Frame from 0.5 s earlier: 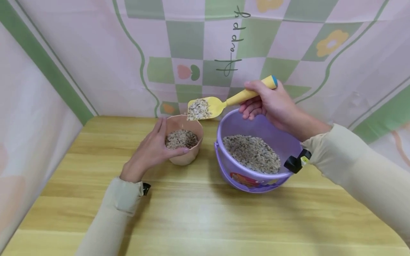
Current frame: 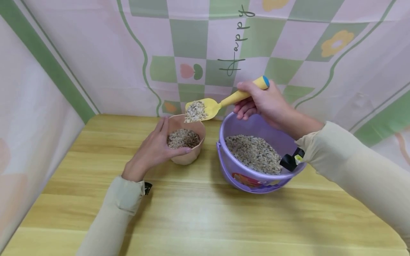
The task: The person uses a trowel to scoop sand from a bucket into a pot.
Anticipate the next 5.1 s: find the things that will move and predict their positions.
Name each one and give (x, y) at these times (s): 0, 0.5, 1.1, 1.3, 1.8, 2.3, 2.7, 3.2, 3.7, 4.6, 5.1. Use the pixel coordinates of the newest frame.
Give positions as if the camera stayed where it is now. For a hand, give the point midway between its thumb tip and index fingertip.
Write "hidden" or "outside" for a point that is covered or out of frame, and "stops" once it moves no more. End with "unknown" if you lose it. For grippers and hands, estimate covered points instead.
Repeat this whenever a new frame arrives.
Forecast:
yellow trowel with blue end: (224, 102) (221, 104) (218, 107) (218, 107) (219, 106) (224, 105) (238, 102) (261, 100) (286, 109) (291, 130) (292, 133)
right hand: (241, 93) (237, 94) (233, 97) (232, 98) (231, 100) (238, 98) (253, 94) (278, 92) (308, 102) (310, 122) (307, 127)

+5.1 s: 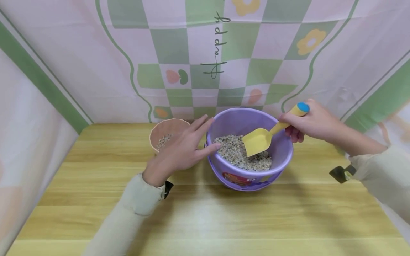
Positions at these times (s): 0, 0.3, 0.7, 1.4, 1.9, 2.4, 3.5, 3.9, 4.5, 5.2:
yellow trowel with blue end: (274, 130) (274, 130) (275, 130) (276, 131) (274, 134) (269, 136) (258, 138) (259, 137) (251, 136) (252, 137)
left hand: (226, 131) (235, 139) unknown
right hand: (288, 124) (288, 125) (287, 122) (288, 121) (287, 125) (282, 129) (267, 130) (267, 130) (260, 130) (262, 130)

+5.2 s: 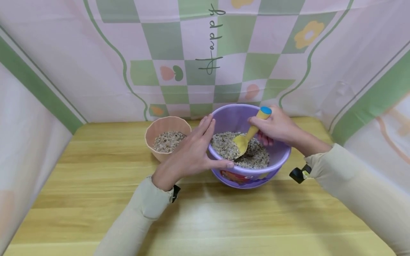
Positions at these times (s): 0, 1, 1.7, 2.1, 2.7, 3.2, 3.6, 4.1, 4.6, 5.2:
yellow trowel with blue end: (249, 134) (246, 132) (245, 132) (245, 132) (246, 131) (247, 131) (248, 129) (248, 129) (253, 128) (259, 126)
right hand: (259, 127) (256, 125) (257, 125) (257, 124) (259, 123) (261, 123) (263, 121) (266, 120) (272, 119) (280, 118)

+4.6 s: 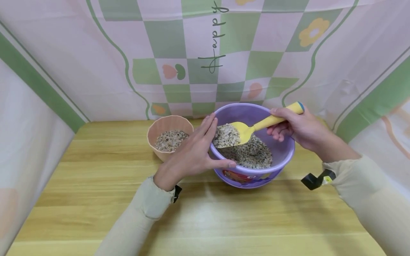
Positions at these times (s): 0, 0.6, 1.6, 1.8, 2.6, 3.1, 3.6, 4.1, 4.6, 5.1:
yellow trowel with blue end: (256, 127) (262, 126) (268, 122) (270, 120) (268, 115) (265, 106) (259, 100) (247, 97) (230, 99) (215, 98)
right hand: (275, 118) (284, 117) (294, 113) (295, 110) (294, 103) (290, 96) (285, 89) (271, 85) (250, 86) (233, 86)

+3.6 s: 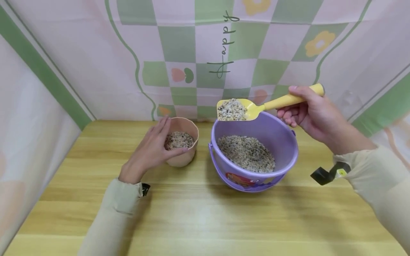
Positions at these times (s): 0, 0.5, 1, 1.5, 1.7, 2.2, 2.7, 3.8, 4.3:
yellow trowel with blue end: (266, 106) (254, 102) (238, 104) (223, 102) (223, 101) (217, 104) (216, 104) (220, 105) (234, 103)
right hand: (291, 96) (278, 92) (258, 92) (241, 91) (238, 90) (231, 94) (229, 93) (231, 96) (247, 91)

